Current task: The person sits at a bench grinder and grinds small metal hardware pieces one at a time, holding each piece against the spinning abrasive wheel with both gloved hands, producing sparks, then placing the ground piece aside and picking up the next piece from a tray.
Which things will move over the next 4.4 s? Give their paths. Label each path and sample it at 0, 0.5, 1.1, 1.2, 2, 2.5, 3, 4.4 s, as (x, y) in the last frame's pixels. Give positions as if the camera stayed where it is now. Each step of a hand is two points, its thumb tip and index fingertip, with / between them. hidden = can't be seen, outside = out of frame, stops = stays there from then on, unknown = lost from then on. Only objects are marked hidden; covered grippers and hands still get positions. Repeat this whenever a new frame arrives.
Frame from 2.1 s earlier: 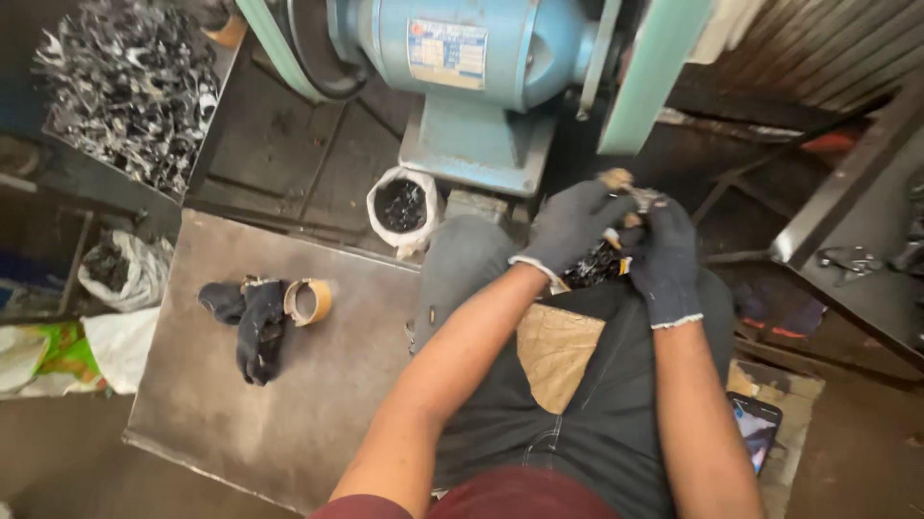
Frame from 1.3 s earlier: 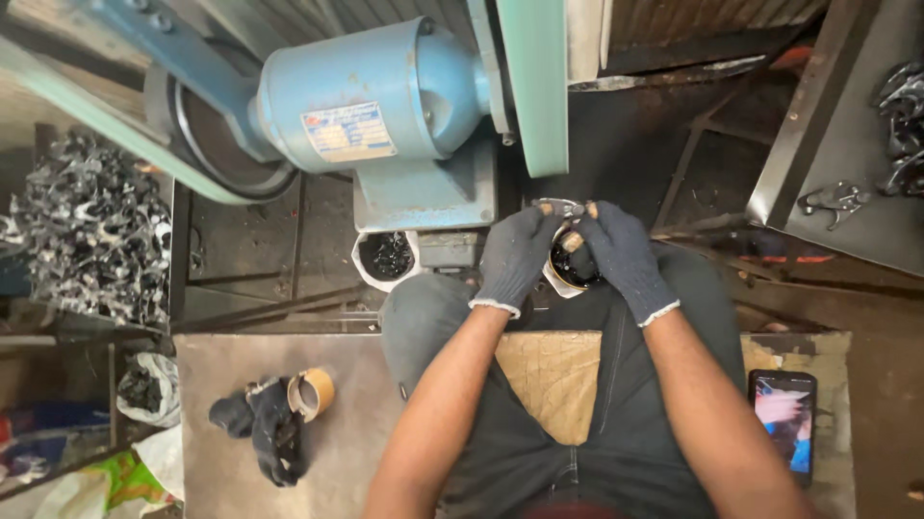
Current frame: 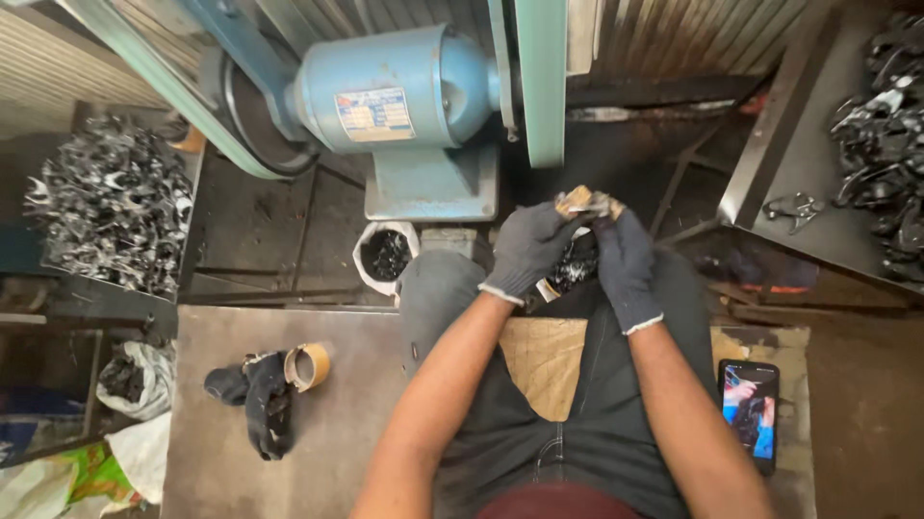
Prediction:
small forked metal piece: (592, 206) (574, 222) (563, 216) (560, 216) (554, 199) (582, 210) (571, 229) (570, 227)
left hand: (580, 220)/(576, 210) (566, 242)/(557, 230) (559, 229)/(551, 224) (555, 225)/(547, 224) (549, 204)/(540, 214) (572, 221)/(563, 216) (564, 239)/(560, 225) (567, 244)/(560, 248)
right hand: (601, 218)/(598, 203) (586, 233)/(588, 210) (577, 236)/(586, 236) (578, 230)/(581, 233) (569, 205)/(567, 203) (594, 217)/(587, 207) (583, 244)/(594, 236) (572, 239)/(561, 220)

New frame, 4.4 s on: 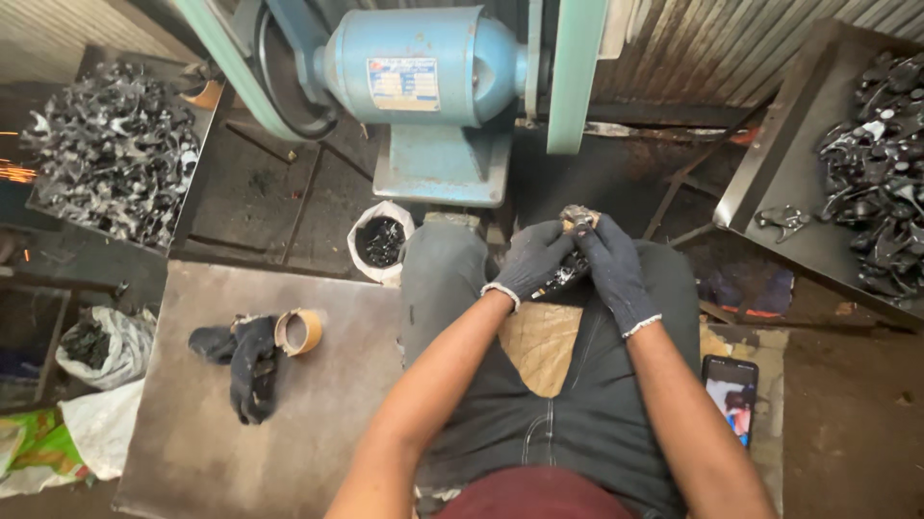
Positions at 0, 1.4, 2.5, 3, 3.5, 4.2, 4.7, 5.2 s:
small forked metal piece: (577, 216) (567, 186) (586, 249) (592, 255) (592, 244) (599, 245) stops
left hand: (573, 232)/(565, 237) (566, 194)/(568, 207) (577, 259)/(579, 243) (579, 269)/(576, 250) (585, 264)/(568, 260) (590, 265)/(580, 251) (592, 264)/(583, 247) (593, 263)/(587, 251)
right hand: (579, 226)/(570, 208) (573, 189)/(571, 196) (580, 262)/(591, 235) (587, 268)/(597, 238) (595, 258)/(597, 228) (599, 259)/(603, 231) (599, 259)/(605, 227) (599, 252)/(601, 223)

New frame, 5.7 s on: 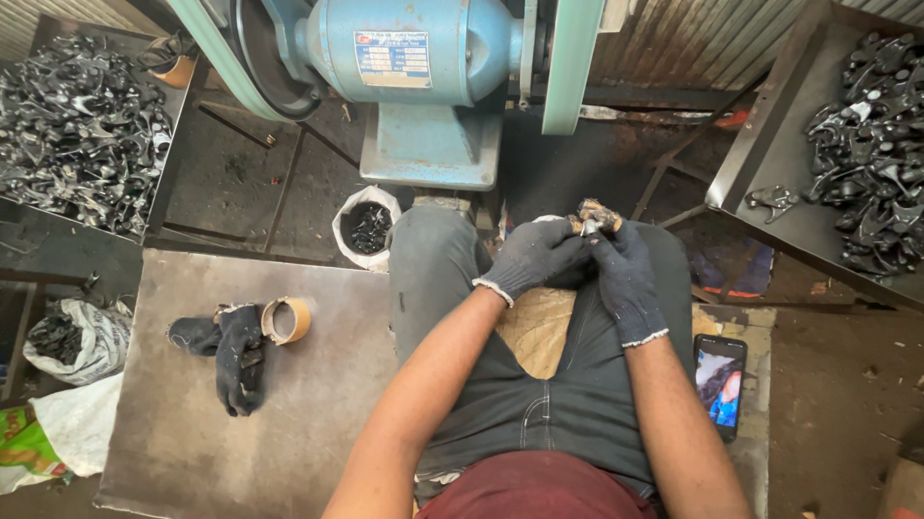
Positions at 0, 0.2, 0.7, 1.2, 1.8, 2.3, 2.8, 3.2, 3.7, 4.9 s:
small forked metal piece: (591, 223) (591, 220) (564, 169) (553, 163) (553, 163) (556, 190) (554, 172) (550, 165) (559, 167) (549, 180)
left hand: (586, 244)/(580, 233) (578, 236)/(570, 232) (557, 179)/(553, 192) (547, 167)/(548, 177) (555, 162)/(550, 172) (547, 184)/(551, 187) (546, 175)/(551, 193) (540, 171)/(543, 190) (553, 179)/(567, 189) (561, 180)/(576, 184)
right hand: (592, 237)/(591, 209) (589, 235)/(590, 209) (567, 181)/(556, 168) (557, 172)/(547, 171) (566, 171)/(555, 170) (564, 189)/(562, 172) (558, 173)/(551, 166) (554, 169)/(544, 169) (561, 168)/(549, 167) (564, 168)/(556, 173)

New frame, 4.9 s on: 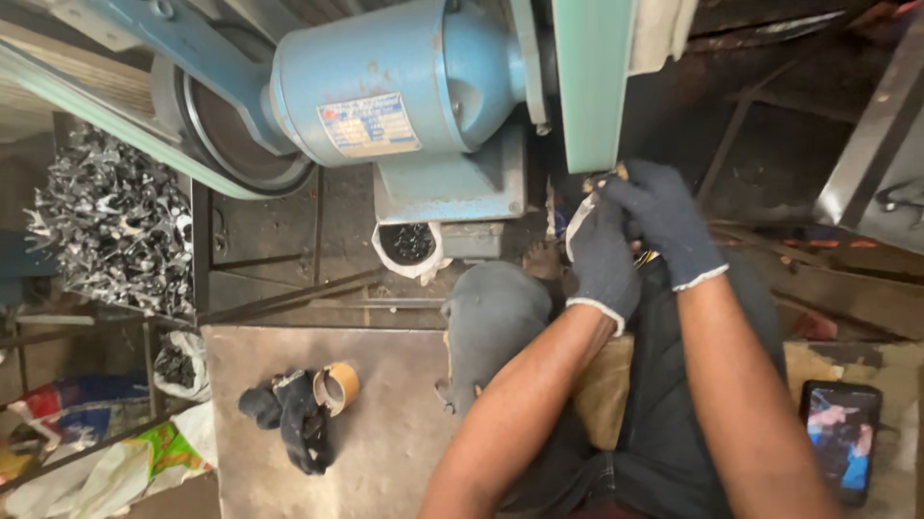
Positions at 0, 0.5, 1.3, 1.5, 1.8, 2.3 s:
small forked metal piece: (589, 199) (592, 182) (675, 251) (664, 305) (653, 298) (658, 277)
left hand: (604, 198)/(626, 197) (591, 194)/(599, 205) (660, 259)/(658, 255) (656, 304)/(669, 285) (644, 301)/(645, 289) (650, 289)/(655, 276)
right hand: (606, 184)/(597, 185) (602, 182)/(592, 183) (672, 270)/(690, 234) (657, 317)/(684, 289) (650, 318)/(671, 287) (648, 300)/(668, 270)

